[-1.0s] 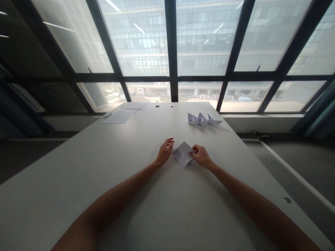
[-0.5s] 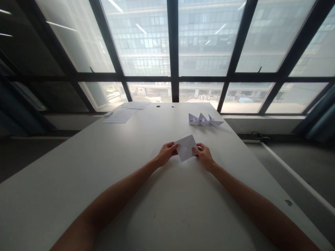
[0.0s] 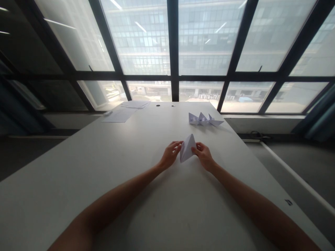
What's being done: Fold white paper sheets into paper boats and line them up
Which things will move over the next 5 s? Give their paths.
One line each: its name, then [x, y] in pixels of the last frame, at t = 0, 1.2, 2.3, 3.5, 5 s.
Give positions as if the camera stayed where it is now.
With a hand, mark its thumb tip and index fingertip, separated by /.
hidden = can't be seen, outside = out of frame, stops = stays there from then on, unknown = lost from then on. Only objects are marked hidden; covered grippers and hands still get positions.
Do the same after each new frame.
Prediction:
white origami paper boat: [187, 148] [182, 153] [183, 150] [184, 153] [183, 162]
left hand: [182, 147]/[184, 142] [182, 147]/[184, 151] [183, 149]/[185, 153] [185, 152]/[185, 157] [180, 145]/[183, 150]
right hand: [192, 148]/[193, 147] [187, 152]/[190, 156] [189, 148]/[191, 154] [190, 149]/[192, 157] [188, 155]/[193, 161]

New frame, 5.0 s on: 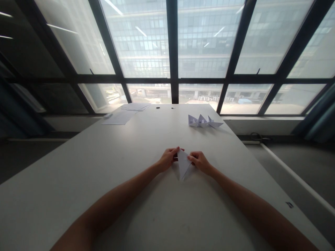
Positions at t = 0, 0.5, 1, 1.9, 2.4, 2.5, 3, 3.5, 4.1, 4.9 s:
white origami paper boat: [183, 164] [183, 165] [185, 155] [186, 154] [187, 156] [187, 155] [187, 154] [186, 152] [186, 156] [185, 159]
left hand: [180, 147]/[183, 152] [179, 147]/[183, 151] [184, 151]/[184, 160] [184, 152]/[189, 156] [187, 155]/[190, 156] [186, 153]/[190, 152] [183, 152]/[185, 146] [182, 150]/[183, 147] [188, 161]/[186, 159] [188, 157]/[184, 162]
right hand: [188, 157]/[193, 163] [188, 158]/[193, 163] [189, 152]/[192, 159] [188, 154]/[191, 156] [187, 156]/[191, 156] [188, 156]/[190, 153] [194, 152]/[190, 147] [192, 150]/[190, 149] [187, 158]/[188, 158] [187, 154]/[190, 160]

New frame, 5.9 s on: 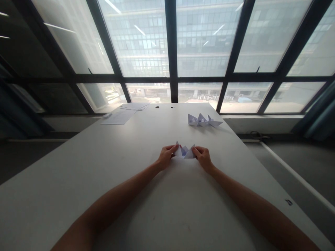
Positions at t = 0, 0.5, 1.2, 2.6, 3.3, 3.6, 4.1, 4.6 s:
white origami paper boat: [185, 152] [180, 144] [185, 145] [181, 140] [182, 122] stops
left hand: [178, 145]/[181, 148] [169, 139]/[172, 140] [179, 144]/[182, 143] [180, 146]/[181, 146] [178, 126]/[181, 123] [177, 139]/[178, 130] [184, 156]/[184, 149] [183, 156]/[185, 150]
right hand: [192, 147]/[195, 155] [193, 147]/[193, 148] [187, 155]/[191, 157] [196, 148]/[193, 144] [194, 149]/[189, 149] [195, 149]/[192, 144] [193, 144]/[192, 140] [187, 119]/[184, 125]

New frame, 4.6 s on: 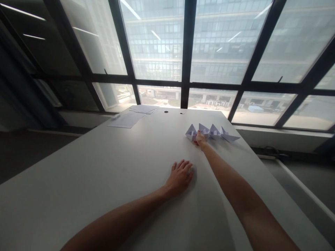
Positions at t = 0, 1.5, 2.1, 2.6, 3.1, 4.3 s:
white origami paper boat: [192, 134] [190, 168] [192, 178] [194, 171] [194, 172] [200, 164]
left hand: [191, 174]/[194, 166] [187, 161]/[183, 155] [192, 162]/[191, 161] [188, 161]/[190, 155] [189, 162]/[190, 158] [185, 156]/[186, 151]
right hand: [198, 129]/[193, 135] [198, 165]/[198, 156] [197, 166]/[195, 173] [205, 160]/[206, 169] [204, 162]/[204, 163] [218, 155]/[216, 157]

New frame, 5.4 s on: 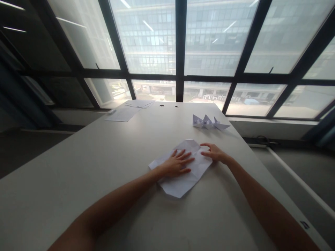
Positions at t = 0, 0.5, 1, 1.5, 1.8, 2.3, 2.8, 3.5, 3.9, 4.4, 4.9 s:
white origami paper boat: [182, 168] [169, 161] [160, 161] [142, 150] [137, 148] stops
white origami paper boat: [197, 122] [197, 122] [197, 122] [197, 122] [197, 122] [187, 135] [193, 157] [191, 163] [190, 162] [190, 160] [194, 165]
left hand: [191, 171]/[195, 160] [178, 159]/[179, 149] [169, 144]/[167, 138] [150, 137]/[149, 133] [159, 133]/[159, 128] [181, 139]/[177, 136] [187, 154]/[192, 152] [193, 156]/[193, 154] [192, 155]/[191, 153] [180, 144]/[184, 147] [187, 152]/[187, 144]
right hand: [201, 152]/[201, 147] [177, 177]/[174, 170] [166, 202]/[162, 185] [184, 148]/[183, 142] [199, 128]/[200, 123] [192, 145]/[191, 146] [197, 150]/[197, 150] [194, 159]/[193, 163] [194, 160]/[191, 160] [197, 155]/[195, 157] [199, 151]/[199, 150]

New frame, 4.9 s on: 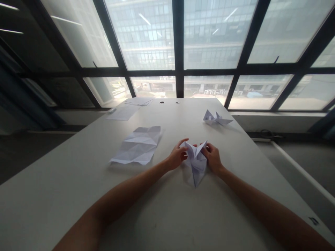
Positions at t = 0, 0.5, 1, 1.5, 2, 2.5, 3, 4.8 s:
white origami paper boat: [196, 161] [192, 163] [198, 151] [184, 149] [187, 148] [191, 144] [190, 144] [140, 146]
left hand: [189, 148]/[189, 140] [186, 146]/[191, 143] [184, 139]/[187, 143] [165, 141]/[167, 147] [180, 154]/[180, 157] [175, 147]/[175, 151] [176, 148]/[175, 152] [132, 134]/[129, 132]
right hand: [201, 147]/[201, 146] [196, 149]/[198, 152] [214, 140]/[213, 142] [207, 140]/[208, 142] [201, 148]/[204, 143] [205, 150]/[205, 145] [202, 150]/[200, 147] [152, 137]/[153, 136]

